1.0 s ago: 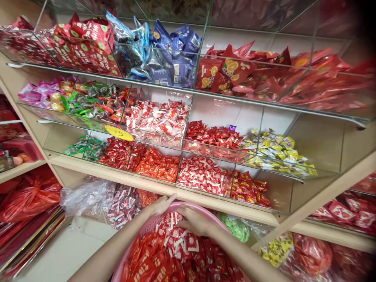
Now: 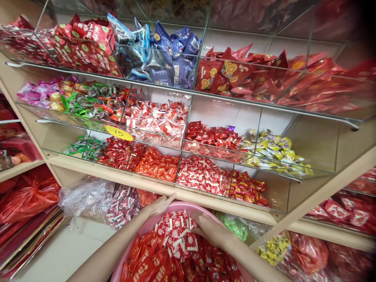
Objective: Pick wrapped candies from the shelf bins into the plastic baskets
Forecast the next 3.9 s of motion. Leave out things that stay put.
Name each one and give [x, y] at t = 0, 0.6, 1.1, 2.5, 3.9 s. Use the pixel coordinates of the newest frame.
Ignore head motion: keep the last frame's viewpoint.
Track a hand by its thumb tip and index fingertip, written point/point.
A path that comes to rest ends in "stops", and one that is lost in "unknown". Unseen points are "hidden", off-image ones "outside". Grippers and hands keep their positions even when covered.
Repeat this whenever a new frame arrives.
right hand: [193, 230]/[189, 224] [196, 218]/[194, 214] [198, 226]/[198, 222] [187, 178]/[193, 177] [191, 181]/[195, 180]

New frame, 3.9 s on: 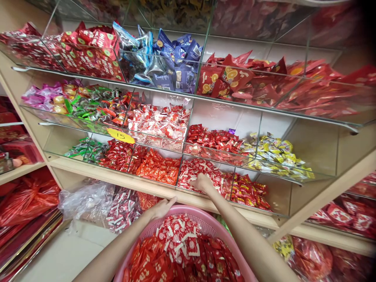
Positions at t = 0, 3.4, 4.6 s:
handful of red-and-white wrapped candies: [194, 181] [175, 217] hidden
right hand: [192, 184]/[196, 183] [177, 228]/[177, 220] [192, 215]/[192, 217]

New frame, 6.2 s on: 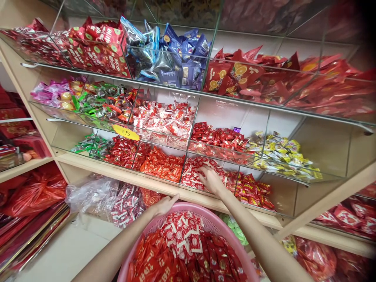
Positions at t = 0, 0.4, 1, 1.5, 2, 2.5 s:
right hand: [200, 173]/[197, 170] [193, 157]/[197, 158] [189, 166]/[191, 164] [191, 182]/[189, 172] [197, 185]/[190, 173] [195, 176]/[193, 169]

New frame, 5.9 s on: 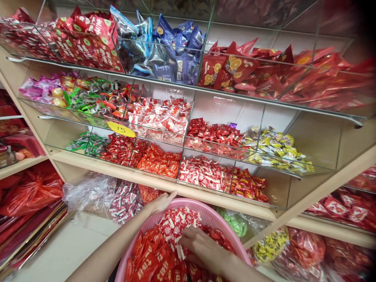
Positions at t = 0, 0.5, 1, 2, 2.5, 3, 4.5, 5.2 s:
handful of red-and-white wrapped candies: hidden hidden hidden hidden hidden hidden [213, 173] [192, 201]
right hand: [188, 258]/[183, 251] [190, 243]/[186, 234] [195, 249]/[190, 240] [190, 235]/[192, 228] [180, 244]/[177, 213] [215, 172]/[212, 164] [210, 175]/[206, 165] [191, 204]/[190, 198]

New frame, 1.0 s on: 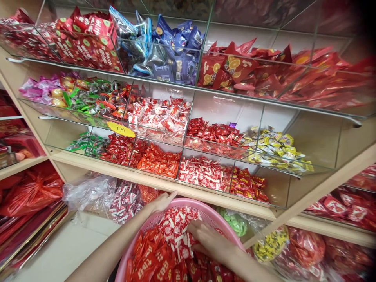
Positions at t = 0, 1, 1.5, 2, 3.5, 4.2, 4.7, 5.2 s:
handful of red-and-white wrapped candies: hidden hidden hidden hidden [213, 173] [192, 200] [188, 217] hidden
right hand: [195, 248]/[190, 239] [189, 235]/[191, 228] [180, 244]/[177, 212] [215, 172]/[211, 164] [210, 175]/[205, 165] [191, 203]/[190, 198] [188, 225]/[186, 216] [187, 219]/[187, 208]

